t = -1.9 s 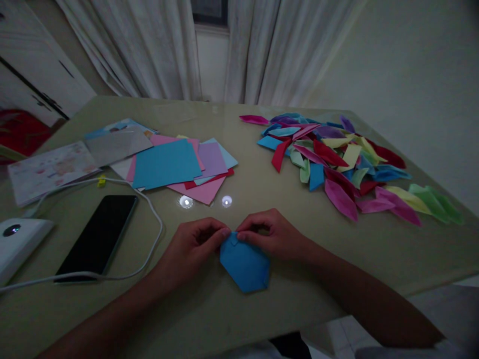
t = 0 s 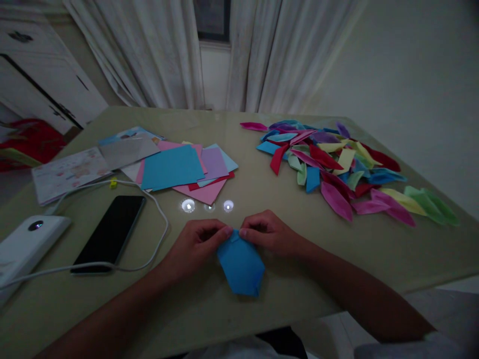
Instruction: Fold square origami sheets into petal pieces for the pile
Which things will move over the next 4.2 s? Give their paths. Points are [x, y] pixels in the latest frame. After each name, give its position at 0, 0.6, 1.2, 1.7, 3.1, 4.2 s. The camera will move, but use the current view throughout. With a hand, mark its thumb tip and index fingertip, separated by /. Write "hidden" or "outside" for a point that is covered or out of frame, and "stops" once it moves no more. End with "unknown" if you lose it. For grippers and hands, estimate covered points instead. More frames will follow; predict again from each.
blue folded origami paper: [241, 263] [239, 257] [233, 215] [232, 201] stops
left hand: [233, 228]/[231, 242] [236, 231]/[233, 226] [227, 226]/[221, 205] [214, 205]/[213, 192] [209, 203]/[211, 189] [218, 208]/[216, 204]
right hand: [237, 235]/[247, 245] [237, 230]/[244, 236] [247, 200]/[254, 214] [249, 199]/[252, 205] [248, 203]/[245, 188] [250, 202]/[251, 195]

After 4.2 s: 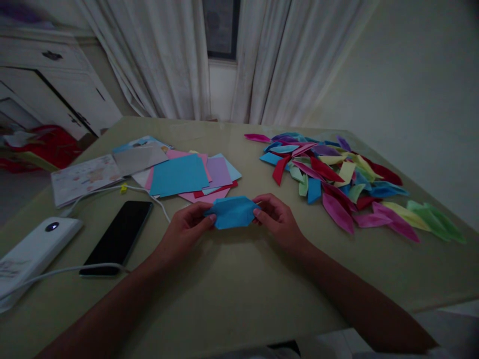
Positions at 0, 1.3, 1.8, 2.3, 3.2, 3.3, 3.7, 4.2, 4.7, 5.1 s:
blue folded origami paper: [233, 212] [236, 219] [244, 253] [239, 248] [237, 259] [237, 262] [241, 266] [252, 264] [231, 262] [238, 252]
left hand: [221, 217]/[219, 212] [225, 229]/[223, 203] [230, 236]/[230, 235] [232, 234]/[235, 223] [241, 248]/[245, 226] [241, 249]/[245, 221] [241, 247]/[240, 233] [240, 250]/[234, 238] [232, 235]/[232, 224] [224, 231]/[227, 214]
right hand: [252, 211]/[253, 204] [251, 212]/[253, 209] [246, 225]/[240, 230] [238, 246]/[236, 227] [239, 238]/[245, 222] [240, 239]/[246, 223] [239, 241]/[244, 237] [244, 246]/[250, 237] [235, 238]/[236, 228] [243, 229]/[242, 221]

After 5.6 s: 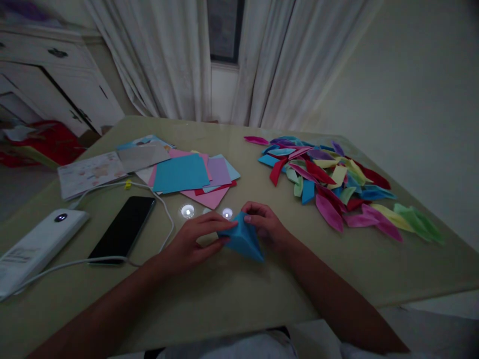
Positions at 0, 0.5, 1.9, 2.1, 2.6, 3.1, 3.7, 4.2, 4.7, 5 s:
blue folded origami paper: [242, 238] [243, 247] [241, 250] [241, 246] [237, 240] [230, 242] [222, 247] stops
left hand: [225, 239]/[238, 224] [226, 237]/[233, 235] [230, 230]/[224, 227] [228, 226]/[228, 228] [224, 221]/[226, 218] [227, 223]/[227, 225] [225, 224]/[226, 228] [225, 224]/[228, 223] [227, 226]/[229, 221] [228, 228]/[228, 223]
right hand: [243, 220]/[244, 217] [240, 228]/[241, 224] [232, 239]/[239, 233] [231, 231]/[238, 226] [246, 209]/[237, 210] [234, 218]/[235, 209] [233, 223]/[237, 216] [232, 228]/[231, 220] [232, 226]/[233, 224] [233, 226]/[237, 226]

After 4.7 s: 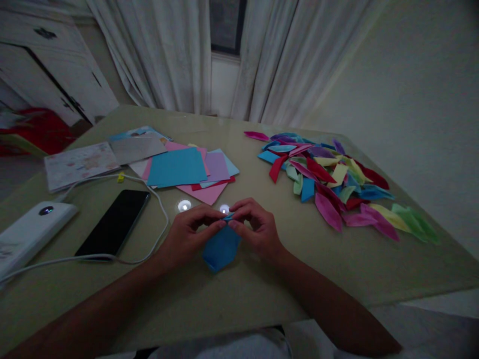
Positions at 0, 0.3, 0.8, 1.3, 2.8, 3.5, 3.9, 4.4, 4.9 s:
blue folded origami paper: [222, 246] [221, 247] [220, 245] [220, 246] [227, 245] [243, 212] [236, 208] [230, 205] [235, 222]
left hand: [225, 223]/[227, 217] [226, 225]/[226, 220] [222, 224]/[222, 222] [224, 225]/[221, 220] [226, 222]/[226, 230] [221, 219]/[225, 214] [227, 221]/[225, 206] [223, 217]/[220, 206] [220, 219]/[225, 210]
right hand: [230, 223]/[232, 221] [231, 223]/[235, 224] [233, 221]/[236, 217] [231, 221]/[233, 214] [236, 213]/[237, 217] [258, 189]/[259, 194] [251, 195]/[254, 185] [239, 209]/[235, 210] [239, 211]/[237, 208]

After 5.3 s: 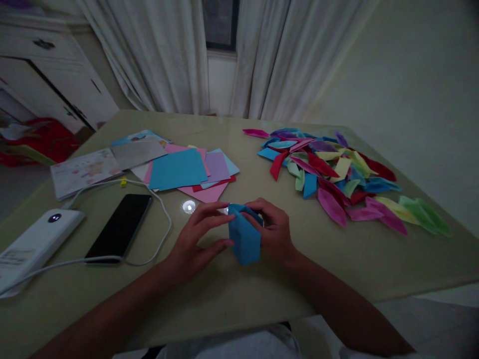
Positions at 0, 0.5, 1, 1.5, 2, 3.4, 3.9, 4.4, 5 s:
blue folded origami paper: [245, 235] [243, 240] [241, 246] [239, 250] [232, 248] [232, 255] [226, 261] [233, 265] [217, 245]
left hand: [229, 239]/[235, 215] [226, 233]/[219, 226] [228, 230]/[221, 221] [231, 232]/[227, 227] [225, 222]/[226, 217] [221, 225]/[226, 223] [219, 221]/[223, 225] [224, 224]/[226, 230] [219, 215]/[218, 221]
right hand: [239, 214]/[240, 212] [235, 213]/[236, 213] [232, 219]/[232, 218] [232, 218]/[235, 216] [233, 216]/[231, 209] [236, 223]/[236, 221] [235, 219]/[236, 224] [234, 220]/[239, 219] [231, 227]/[232, 220]

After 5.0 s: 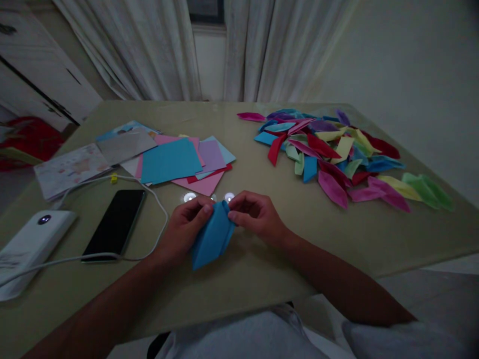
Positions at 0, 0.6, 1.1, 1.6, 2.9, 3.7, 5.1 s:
blue folded origami paper: [214, 235] [219, 237] [221, 244] [234, 246] [231, 250] [227, 242] [241, 235]
left hand: [215, 205]/[214, 212] [218, 211]/[220, 208] [222, 217]/[223, 216] [226, 218]/[224, 218] [227, 215]/[225, 217] [226, 215]/[219, 210] [232, 225]/[234, 224]
right hand: [227, 216]/[229, 210] [228, 210]/[230, 210] [228, 211]/[228, 210] [226, 215]/[230, 213] [222, 221]/[224, 209] [226, 209]/[228, 208] [239, 193]/[241, 198]

